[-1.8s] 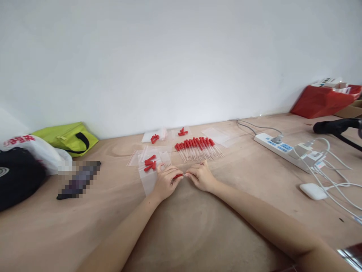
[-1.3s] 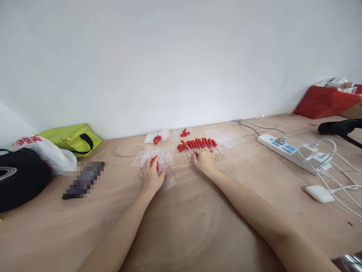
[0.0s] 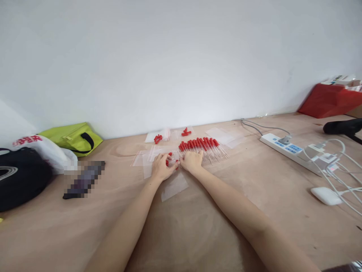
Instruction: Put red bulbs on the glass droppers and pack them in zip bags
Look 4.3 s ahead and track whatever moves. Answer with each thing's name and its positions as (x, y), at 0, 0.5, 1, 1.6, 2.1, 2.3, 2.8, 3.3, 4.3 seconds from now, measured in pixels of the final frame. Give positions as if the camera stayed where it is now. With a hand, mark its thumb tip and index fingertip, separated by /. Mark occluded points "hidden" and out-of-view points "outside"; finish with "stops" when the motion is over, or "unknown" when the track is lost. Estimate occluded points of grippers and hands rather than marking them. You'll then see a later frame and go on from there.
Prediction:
red rubber bulb: (176, 162) (173, 162) (184, 175) (182, 173) (185, 177) (185, 176) (183, 179) (183, 179) (190, 144)
glass dropper tube: hidden (189, 157) (199, 165) (194, 172) (194, 175) (194, 175) (194, 177) (193, 178) (192, 151)
left hand: (178, 164)/(171, 161) (171, 163)/(172, 162) (182, 177)/(182, 178) (183, 176)/(186, 171) (186, 177)/(190, 178) (186, 176)/(189, 177) (187, 179)/(188, 179) (189, 179)/(188, 180) (162, 165)/(161, 164)
right hand: (183, 157)/(186, 160) (193, 158)/(193, 158) (206, 168)/(202, 169) (201, 171)/(198, 173) (200, 173)/(196, 175) (200, 173)/(196, 175) (199, 175)/(197, 177) (196, 177)/(195, 179) (192, 150)/(192, 150)

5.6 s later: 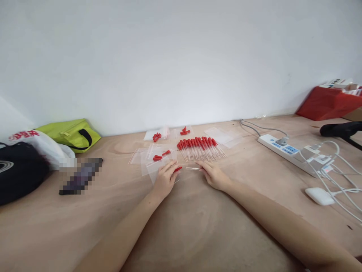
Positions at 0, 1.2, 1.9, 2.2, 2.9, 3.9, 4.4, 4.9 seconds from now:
red rubber bulb: (178, 169) (178, 172) (181, 174) (183, 177) (179, 179) (180, 175) (181, 177) (178, 174)
glass dropper tube: (194, 168) (190, 173) (189, 172) (191, 175) (191, 177) (189, 175) stops
left hand: (178, 171)/(181, 166) (184, 174)/(183, 170) (184, 173)/(184, 175) (186, 176)/(186, 179) (187, 178)/(185, 181) (182, 176)/(183, 175) (183, 177)/(185, 178) (182, 177)/(182, 171)
right hand: (203, 170)/(195, 166) (197, 173)/(192, 173) (197, 173)/(191, 172) (198, 172)/(191, 173) (195, 175)/(193, 178) (195, 173)/(195, 175) stops

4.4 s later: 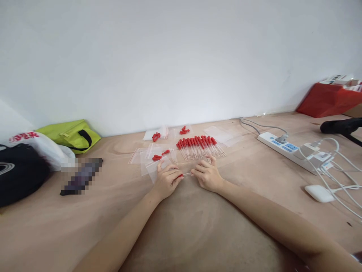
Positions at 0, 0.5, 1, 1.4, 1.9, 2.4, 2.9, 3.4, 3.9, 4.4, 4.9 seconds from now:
red rubber bulb: (180, 176) (177, 174) (178, 171) (188, 141) (188, 141) hidden hidden hidden hidden hidden hidden
glass dropper tube: (189, 175) (188, 173) (188, 171) (190, 149) (190, 150) hidden hidden hidden hidden hidden hidden
red rubber bulb: (166, 153) (166, 153) (166, 153) (166, 153) (166, 153) (165, 152) (167, 150) (174, 169) (177, 171) (180, 171) (181, 175)
glass dropper tube: hidden hidden hidden hidden hidden hidden (187, 156) (189, 170) (189, 169) (188, 170) (188, 174)
left hand: (183, 176)/(184, 177) (181, 176)/(181, 170) (177, 170)/(176, 164) (167, 166)/(164, 158) (164, 164)/(160, 157) (168, 154)/(167, 152) (168, 152)/(167, 150) (176, 171)/(176, 169) (179, 173)/(178, 173) (179, 172)/(184, 170) (181, 175)/(185, 177)
right hand: (193, 173)/(194, 174) (192, 172)/(192, 173) (192, 170)/(192, 172) (191, 148)/(190, 147) (188, 148)/(188, 150) (177, 156)/(180, 158) (189, 159)/(191, 161) (200, 172)/(193, 170) (196, 171)/(193, 172) (196, 172)/(191, 172) (199, 171)/(190, 172)

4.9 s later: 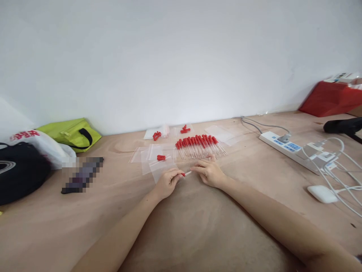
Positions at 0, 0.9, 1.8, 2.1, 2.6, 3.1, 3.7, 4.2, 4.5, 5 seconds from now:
red rubber bulb: (182, 175) (179, 179) (176, 177) (179, 161) (184, 142) hidden hidden hidden hidden hidden
glass dropper tube: (189, 173) (188, 177) (186, 177) (191, 152) (186, 149) hidden hidden hidden hidden hidden
red rubber bulb: (161, 159) (161, 159) (161, 159) (161, 159) (161, 159) (161, 159) (165, 159) (180, 172) (181, 172) (182, 176)
glass dropper tube: hidden hidden hidden hidden hidden hidden (183, 155) (197, 168) (191, 170) (190, 174)
left hand: (181, 174)/(185, 176) (186, 179)/(184, 180) (183, 181)/(181, 174) (169, 165)/(167, 157) (172, 170)/(171, 165) (160, 158)/(160, 153) (164, 155)/(165, 155) (179, 174)/(184, 171) (180, 172)/(184, 172) (184, 177)/(185, 179)
right hand: (200, 170)/(191, 171) (194, 176)/(191, 178) (191, 176)/(189, 176) (191, 154)/(191, 149) (184, 149)/(185, 149) (176, 155)/(180, 158) (182, 156)/(184, 158) (208, 170)/(199, 169) (202, 171)/(195, 170) (198, 172)/(192, 172)

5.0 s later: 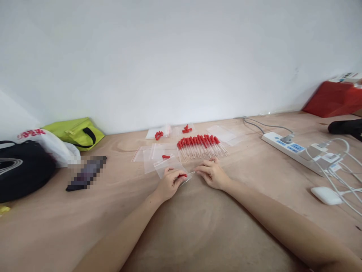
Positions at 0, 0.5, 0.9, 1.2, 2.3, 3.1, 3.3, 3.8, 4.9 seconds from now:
red rubber bulb: (184, 175) (182, 178) (181, 180) (184, 179) (194, 140) hidden hidden hidden hidden
glass dropper tube: (192, 173) (191, 176) (191, 177) (190, 178) (194, 148) hidden hidden hidden hidden
red rubber bulb: (166, 156) (166, 156) (166, 156) (166, 156) (166, 156) (166, 155) (166, 155) (182, 173) (185, 178)
glass dropper tube: hidden hidden hidden hidden hidden hidden (185, 157) (194, 170) (192, 176)
left hand: (185, 176)/(187, 178) (186, 178)/(185, 180) (187, 180)/(187, 181) (187, 180)/(187, 182) (173, 168)/(174, 165) (166, 155)/(167, 155) (170, 157)/(171, 156) (182, 174)/(186, 173) (186, 179)/(187, 180)
right hand: (199, 172)/(194, 172) (199, 174)/(196, 177) (196, 177)/(195, 180) (195, 177)/(194, 180) (193, 146)/(194, 147) (181, 155)/(183, 154) (188, 158)/(189, 159) (203, 172)/(197, 171) (199, 174)/(192, 175)

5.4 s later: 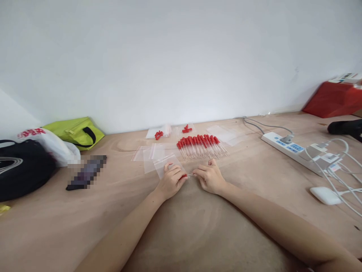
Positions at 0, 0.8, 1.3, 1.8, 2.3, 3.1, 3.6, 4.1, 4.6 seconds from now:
red rubber bulb: (184, 176) (181, 175) (183, 160) (202, 139) (201, 140) hidden hidden hidden hidden
glass dropper tube: (191, 175) (190, 175) (191, 165) (203, 147) (203, 150) hidden hidden hidden hidden
clear zip bag: (168, 168) (168, 168) (168, 168) (175, 172) (180, 179) (187, 193) (185, 191) (186, 192) (188, 179)
left hand: (187, 176)/(187, 179) (186, 176)/(185, 177) (181, 170)/(177, 159) (186, 181)/(186, 168) (190, 178)/(183, 166) (192, 192)/(191, 175) (189, 188)/(191, 169) (189, 190)/(193, 170) (187, 184)/(186, 165)
right hand: (197, 174)/(193, 176) (193, 174)/(191, 176) (197, 168)/(195, 167) (203, 147)/(203, 146) (201, 150)/(200, 150) (198, 179)/(197, 175) (196, 180)/(197, 172) (197, 181)/(196, 175) (200, 172)/(201, 171)

